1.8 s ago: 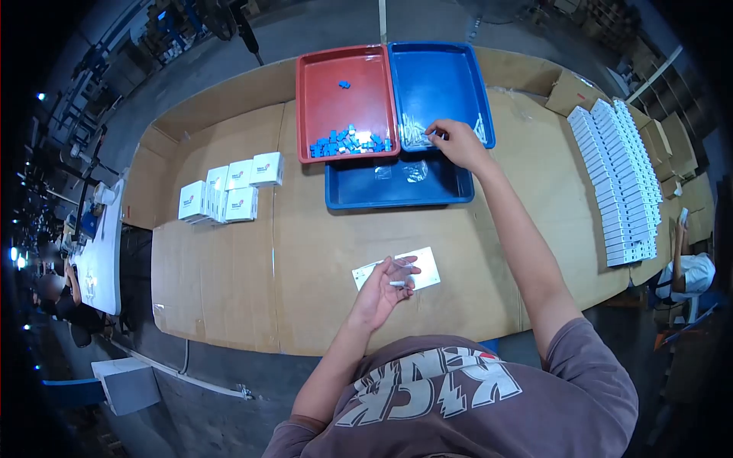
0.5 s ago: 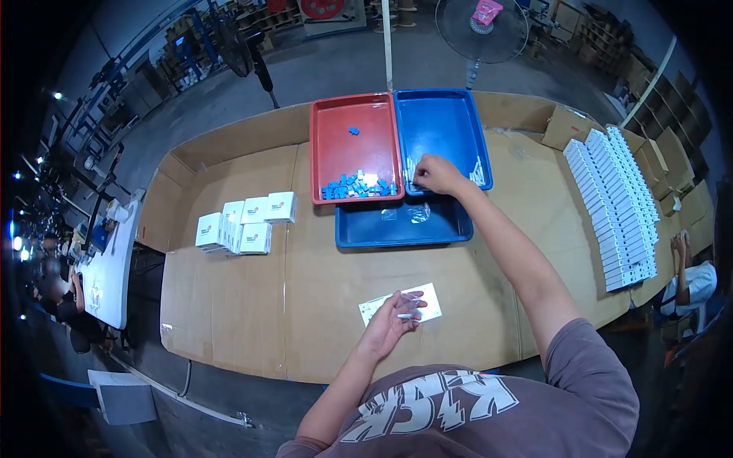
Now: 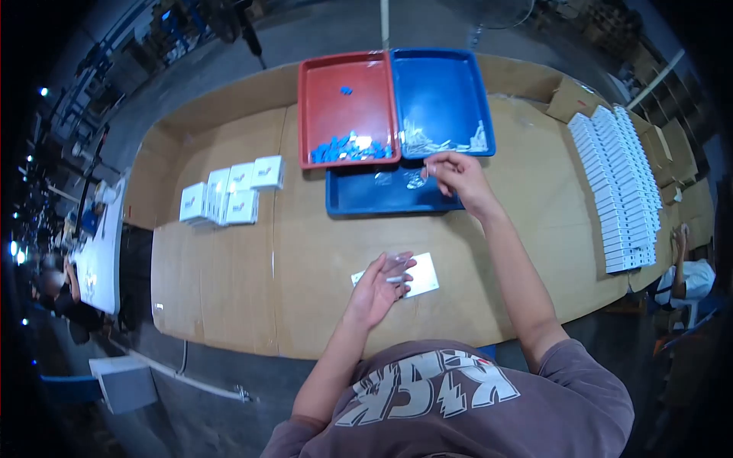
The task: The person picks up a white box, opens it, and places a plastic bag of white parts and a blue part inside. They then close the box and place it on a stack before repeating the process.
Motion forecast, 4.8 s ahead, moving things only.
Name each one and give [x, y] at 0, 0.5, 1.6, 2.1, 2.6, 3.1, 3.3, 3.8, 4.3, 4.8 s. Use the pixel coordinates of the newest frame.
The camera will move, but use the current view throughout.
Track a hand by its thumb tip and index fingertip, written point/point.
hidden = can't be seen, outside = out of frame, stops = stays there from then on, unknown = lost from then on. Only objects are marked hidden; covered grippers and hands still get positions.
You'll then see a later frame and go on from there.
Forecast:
small white stick part: [425, 173] [397, 256] [392, 261] [403, 267] hidden hidden hidden hidden hidden hidden
left hand: [379, 256]/[407, 256] [382, 253]/[404, 256] [392, 274]/[409, 258] [399, 278]/[413, 262] [405, 277]/[416, 262] [384, 260]/[411, 264] stops
right hand: [431, 168]/[426, 163] [403, 254]/[400, 250] [406, 277]/[392, 273] [410, 278]/[403, 271] [410, 279]/[404, 272] [410, 277]/[403, 272] [411, 277]/[405, 275] [414, 278]/[404, 270] [406, 277]/[398, 269] [405, 287]/[405, 281]

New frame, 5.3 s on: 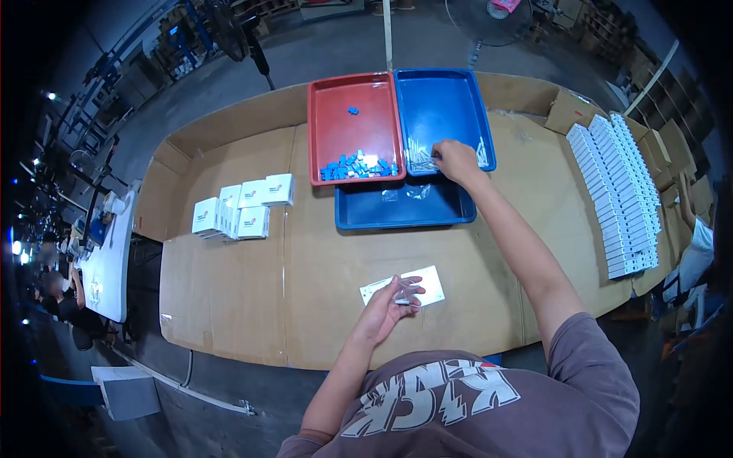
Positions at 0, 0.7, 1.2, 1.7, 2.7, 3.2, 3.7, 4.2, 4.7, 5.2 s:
small white stick part: hidden [428, 180] [415, 274] hidden hidden hidden hidden hidden hidden hidden
small white stick part: hidden hidden hidden hidden [428, 152] [429, 255] [407, 279] hidden hidden hidden
left hand: [393, 276]/[417, 282] [380, 273]/[407, 270] [400, 271]/[422, 273] [395, 275]/[415, 276] [392, 287]/[414, 288] [388, 270]/[412, 270] [400, 276]/[417, 278] [402, 285]/[418, 286] [388, 279]/[389, 274] [383, 285]/[383, 280]
right hand: [440, 158]/[437, 156] [436, 184]/[433, 181] [423, 275]/[418, 272] [408, 279]/[411, 286] [433, 151]/[432, 149] [442, 251]/[439, 247] [416, 282]/[412, 280] [414, 278]/[410, 270] [402, 279]/[399, 271] [401, 283]/[399, 281]

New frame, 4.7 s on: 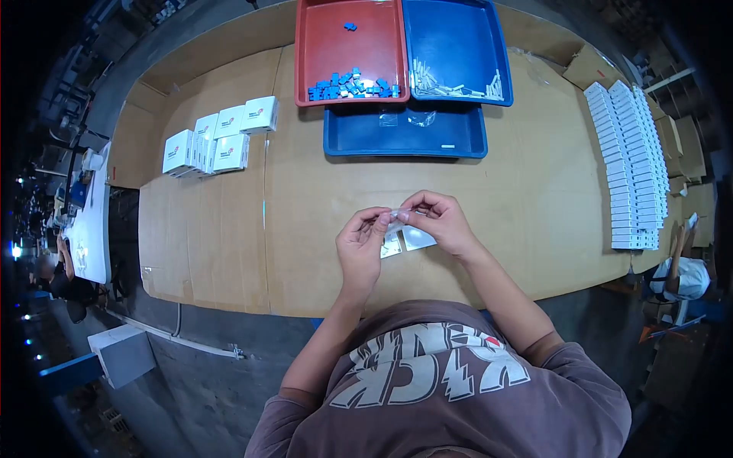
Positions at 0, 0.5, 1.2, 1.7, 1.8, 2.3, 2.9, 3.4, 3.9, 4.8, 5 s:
small clear plastic bag of white parts: [393, 226] [391, 234] [390, 244] [382, 261] [379, 264] [393, 263] [383, 258] [380, 245] stops
left hand: [386, 217]/[386, 211] [379, 223]/[379, 217] [379, 236]/[380, 232] [364, 251]/[372, 246] [359, 254]/[371, 251] [370, 258]/[377, 249] [367, 253]/[368, 246] [366, 248]/[365, 241] stops
right hand: [402, 218]/[399, 207] [400, 222]/[398, 219] [395, 234]/[395, 231] [393, 264]/[391, 261] [396, 265]/[390, 262] [407, 262]/[399, 256] [394, 257]/[392, 248] [391, 241]/[387, 237] stops

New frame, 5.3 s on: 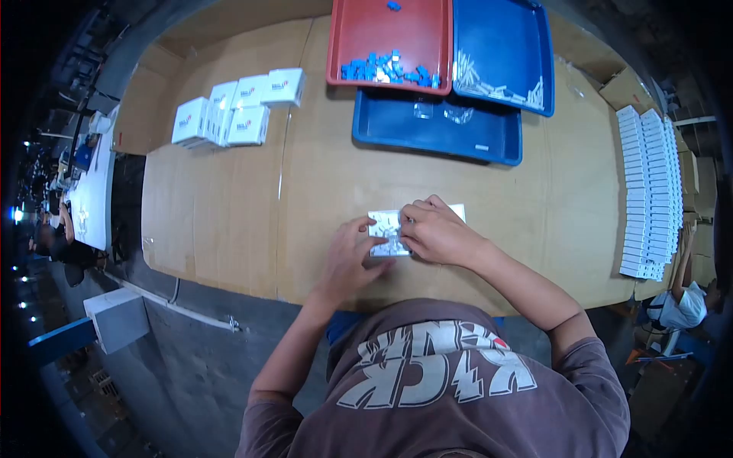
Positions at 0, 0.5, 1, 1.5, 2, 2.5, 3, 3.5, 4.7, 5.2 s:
small clear plastic bag of white parts: [391, 238] [392, 234] [392, 234] [392, 234] [392, 234] [392, 234] [392, 234] [392, 234] [392, 223] [367, 227]
white box base: [388, 232] [388, 232] [388, 232] [388, 232] [388, 232] [388, 232] [388, 232] [388, 232] [393, 219] [371, 230]
white box lid with logo: [456, 213] [456, 213] [456, 213] [456, 213] [456, 213] [456, 213] [456, 213] [456, 213] [456, 213] [446, 230]
small blue part: hidden hidden [417, 64] [452, 80] [412, 167] [391, 211] [367, 219] [368, 220] [391, 201] [385, 228]
left hand: [388, 260]/[385, 239] [395, 255]/[370, 213] [396, 256]/[372, 216] [397, 256]/[373, 218] [394, 256]/[371, 216] [394, 256]/[351, 206] [391, 255]/[351, 205] [388, 254]/[354, 205] [400, 251]/[374, 211] [368, 233]/[339, 199]
right hand: [407, 237]/[408, 232] [388, 55]/[389, 47] [399, 58]/[403, 50] [458, 87]/[458, 65] [416, 181]/[411, 151] [395, 221]/[383, 200] [375, 228]/[369, 213] [376, 228]/[368, 213] [494, 110]/[495, 105] [451, 250]/[449, 224]

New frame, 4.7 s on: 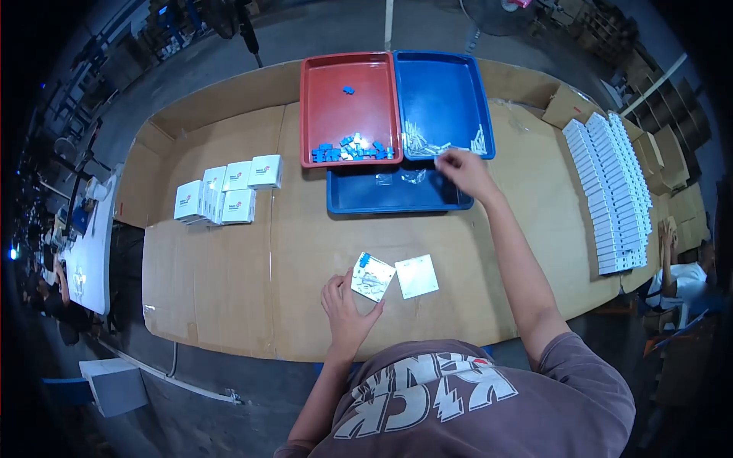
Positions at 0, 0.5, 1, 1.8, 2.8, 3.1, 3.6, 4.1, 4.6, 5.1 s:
small clear plastic bag of white parts: [371, 282] [349, 287] [349, 275] [361, 276] [370, 276] [371, 277] [371, 276] [370, 275] [364, 281] hidden
white box base: [371, 277] [352, 288] [353, 279] [365, 281] [372, 281] [373, 281] [374, 281] stops
white box lid with logo: [416, 276] [415, 277] [403, 257] [394, 273] [367, 248] [361, 260] [371, 258] [362, 259] [357, 269] [363, 273]
small blue part: [364, 260] [362, 282] [373, 285] [384, 289] [391, 287] [391, 286] [392, 287] [391, 287] [388, 285] hidden
left hand: [379, 302]/[351, 270] [347, 287]/[320, 262] [323, 271]/[353, 252] [332, 268]/[362, 253] [334, 269]/[378, 261] [334, 269]/[372, 258] [337, 268]/[375, 259] [338, 267]/[373, 258] stops
right hand: [439, 167]/[440, 162] [423, 292]/[416, 271] [421, 251]/[415, 237] [389, 279]/[389, 248] [370, 249]/[359, 244] [364, 262]/[352, 256] [370, 251]/[352, 254] [366, 260]/[352, 258] [360, 272]/[346, 266] [363, 278]/[351, 270]

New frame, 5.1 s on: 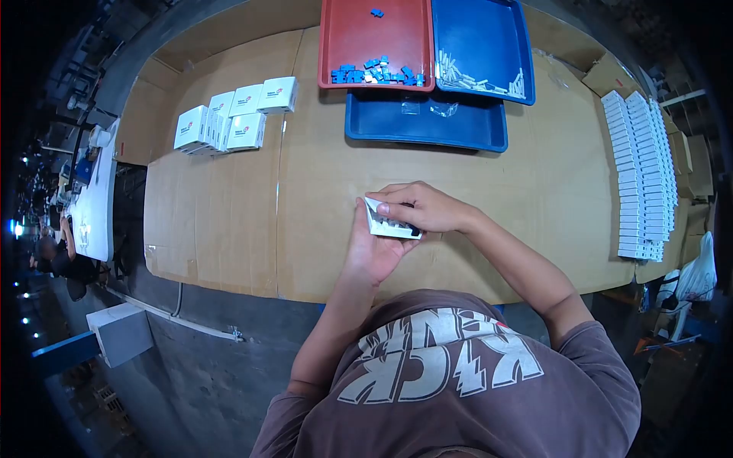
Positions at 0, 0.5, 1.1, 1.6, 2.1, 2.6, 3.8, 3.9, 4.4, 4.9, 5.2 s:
white box base: [391, 224] [386, 208] [405, 214] [430, 211] [437, 214] [439, 221] [618, 284] [647, 288] [678, 247] [672, 208] [681, 214]
white box lid with logo: [381, 207] [388, 203] [406, 210] [432, 200] [436, 204] [440, 214] [619, 282] [649, 287] [679, 246] [673, 207] [682, 213]
left hand: [360, 198]/[395, 191] [375, 193]/[388, 182] [403, 215]/[400, 203] [418, 223]/[387, 171] [421, 226]/[413, 201] [425, 234]/[416, 207] [547, 300]/[560, 274] [554, 301]/[568, 278] [553, 296]/[563, 271] stops
right hand: [382, 213]/[368, 203] [397, 204]/[395, 170] [421, 219]/[419, 207] [431, 225]/[431, 166] [444, 230]/[443, 200] [448, 236]/[447, 210] [623, 287]/[629, 281] [650, 295]/[654, 293] [683, 245]/[681, 250] [679, 204]/[672, 211] [676, 218]/[679, 226]

